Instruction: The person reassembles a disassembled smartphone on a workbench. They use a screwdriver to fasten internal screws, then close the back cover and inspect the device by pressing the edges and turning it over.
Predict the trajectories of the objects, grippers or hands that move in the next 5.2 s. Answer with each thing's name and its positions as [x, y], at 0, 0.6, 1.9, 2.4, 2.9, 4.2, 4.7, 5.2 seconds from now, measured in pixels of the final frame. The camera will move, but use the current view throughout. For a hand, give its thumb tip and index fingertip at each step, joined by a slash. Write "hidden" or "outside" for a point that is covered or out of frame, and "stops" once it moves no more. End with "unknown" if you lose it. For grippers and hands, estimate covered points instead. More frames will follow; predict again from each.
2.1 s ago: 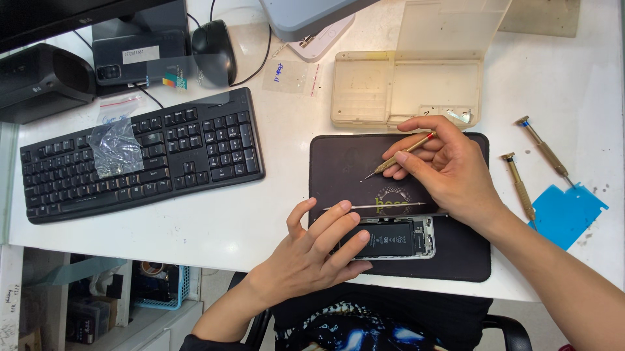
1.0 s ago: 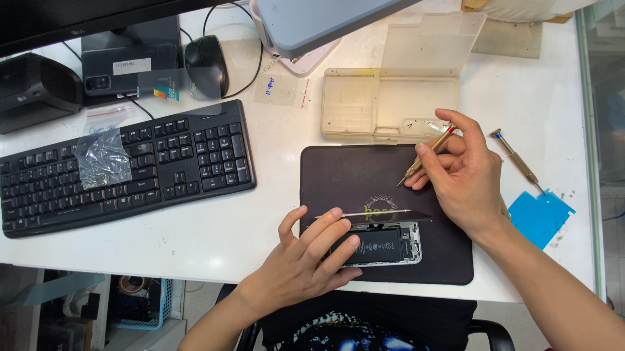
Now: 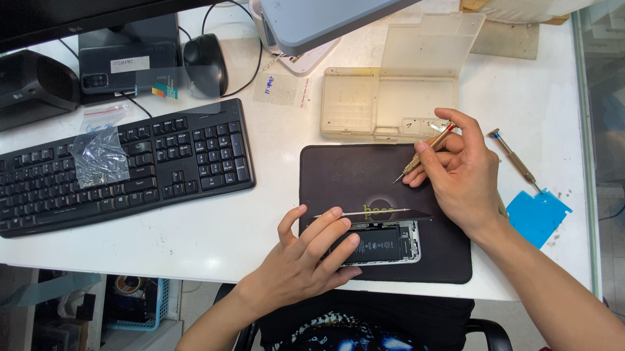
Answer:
white smartphone: [366, 242] [366, 242] [366, 242] [363, 239] [358, 241] [352, 238] stops
brass screwdriver with red band: [424, 153] [426, 156] [420, 159] [508, 156] [465, 248] [395, 217] [391, 216] [382, 214]
left hand: [359, 274]/[356, 239] [358, 273]/[355, 238] [360, 273]/[355, 237] [356, 258]/[348, 224] [338, 224]/[336, 211] [334, 217]/[331, 207] stops
right hand: [420, 147]/[436, 110] [414, 149]/[438, 115] [408, 157]/[430, 121] [495, 158]/[539, 131] [449, 238]/[470, 223] [382, 219]/[399, 204] [381, 223]/[385, 207] [377, 216]/[377, 201]

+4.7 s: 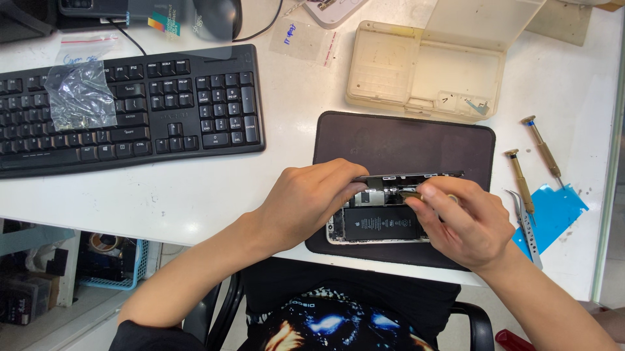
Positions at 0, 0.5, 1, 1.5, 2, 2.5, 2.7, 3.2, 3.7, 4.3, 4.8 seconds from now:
brass screwdriver with red band: [424, 196] [417, 193] [416, 191] [419, 196] [416, 195] hidden hidden hidden hidden [498, 226] [490, 185]
left hand: [363, 192]/[362, 179] [362, 192]/[361, 180] [363, 195]/[361, 182] [362, 196]/[360, 183] [362, 196]/[360, 183] [365, 203]/[367, 195] [365, 206]/[367, 196] [365, 207]/[365, 197] [369, 232]/[372, 203] [366, 254]/[373, 199] [361, 255]/[371, 196]
right hand: [408, 202]/[422, 185] [407, 195]/[416, 178] [400, 188]/[422, 172] [410, 183]/[422, 170] [407, 187]/[424, 176] [467, 245]/[451, 215] [412, 230]/[397, 202] [390, 239]/[404, 198] [390, 245]/[410, 210] [467, 237]/[480, 213] [485, 192]/[494, 170]

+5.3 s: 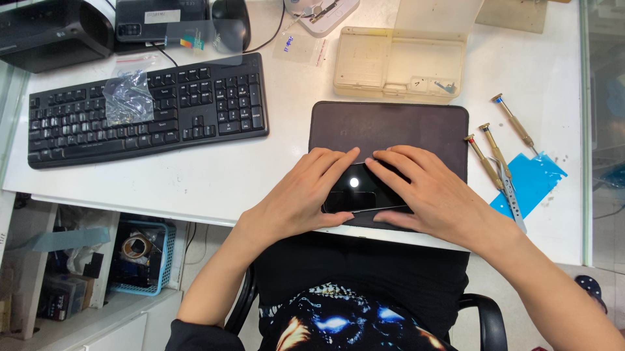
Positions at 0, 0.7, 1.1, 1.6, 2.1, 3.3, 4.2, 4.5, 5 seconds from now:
white smartphone: [372, 187] [371, 207] [378, 252] [378, 263] [380, 252] [380, 213] [385, 174] [380, 178] [385, 180]
left hand: [349, 219]/[354, 151] [340, 239]/[357, 158] [358, 285]/[353, 199] [355, 300]/[355, 215] [360, 291]/[363, 207] [364, 252]/[362, 168] [347, 160]/[359, 151] [346, 170]/[358, 160] [350, 180]/[364, 171]
right hand: [378, 218]/[370, 159] [379, 234]/[385, 179] [377, 285]/[386, 228] [378, 303]/[370, 253] [379, 300]/[360, 264] [387, 260]/[360, 222] [436, 173]/[440, 153] [434, 175]/[439, 163] [437, 182]/[436, 167]

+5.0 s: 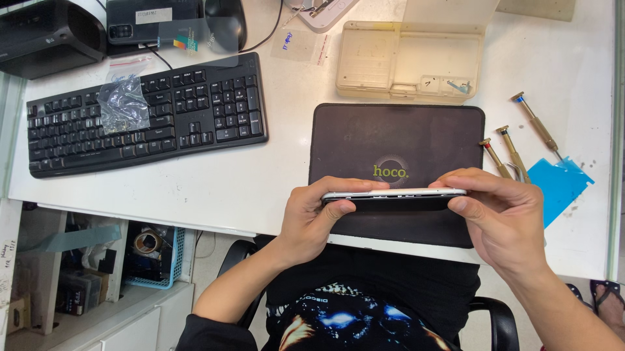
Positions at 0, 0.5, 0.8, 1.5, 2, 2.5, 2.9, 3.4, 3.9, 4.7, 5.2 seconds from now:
white smartphone: [393, 199] [382, 189] [380, 213] [377, 232] [382, 233] [378, 228] [376, 232] [375, 226] [365, 217] [369, 239] [393, 233]
left hand: [354, 202]/[370, 191] [350, 159]/[368, 160] [355, 250]/[351, 162] [349, 272]/[350, 181] [353, 274]/[352, 182] [348, 267]/[351, 176] [342, 273]/[349, 182] [345, 261]/[350, 175] [342, 252]/[346, 166] [338, 283]/[339, 193] [338, 243]/[359, 209]
right hand: [450, 201]/[449, 184] [397, 230]/[393, 178] [402, 263]/[395, 209] [402, 281]/[381, 226] [409, 282]/[371, 244] [401, 278]/[361, 238] [398, 281]/[359, 242] [400, 285]/[355, 249] [391, 274]/[349, 239] [397, 299]/[344, 266] [390, 304]/[359, 269]

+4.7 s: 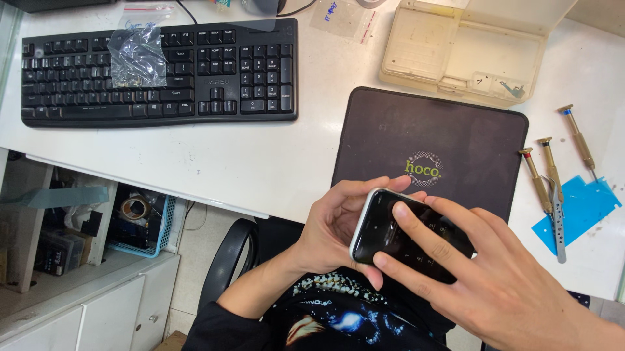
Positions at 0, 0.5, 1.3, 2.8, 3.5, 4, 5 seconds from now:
white smartphone: [412, 237] [437, 233] [443, 243] [429, 189] stops
left hand: [377, 280]/[387, 185] [384, 239]/[406, 205] [387, 246]/[408, 224] [391, 193]/[404, 173] [382, 189]/[393, 178] [385, 183]/[397, 179] [396, 190]/[396, 179]
right hand: [428, 299]/[381, 262] [420, 304]/[391, 264] [426, 339]/[400, 276] [451, 211]/[461, 166] [481, 205]/[478, 182] [478, 199]/[478, 185] [445, 199]/[451, 187]

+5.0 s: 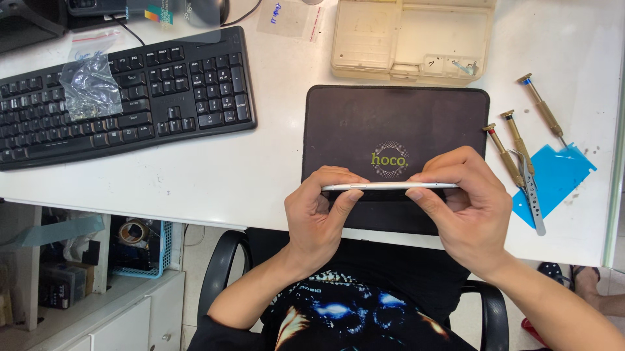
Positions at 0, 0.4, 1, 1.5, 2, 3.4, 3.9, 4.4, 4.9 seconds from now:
white smartphone: [390, 188] [393, 186] [401, 179] [421, 209] [439, 214] [388, 220] [389, 211] [366, 191] [361, 187]
left hand: [359, 192]/[358, 181] [361, 188]/[357, 178] [344, 184]/[351, 175] [441, 224]/[437, 192] [442, 228]/[441, 207] [403, 242]/[393, 222] [396, 230]/[384, 213] [308, 187]/[312, 177] [306, 171]/[311, 168]
right hand: [410, 194]/[414, 182] [417, 191]/[430, 168] [455, 188]/[459, 162] [448, 215]/[453, 188] [457, 219]/[458, 199] [396, 222]/[402, 205] [395, 218]/[400, 197] [411, 214]/[412, 185] [406, 210]/[409, 185]

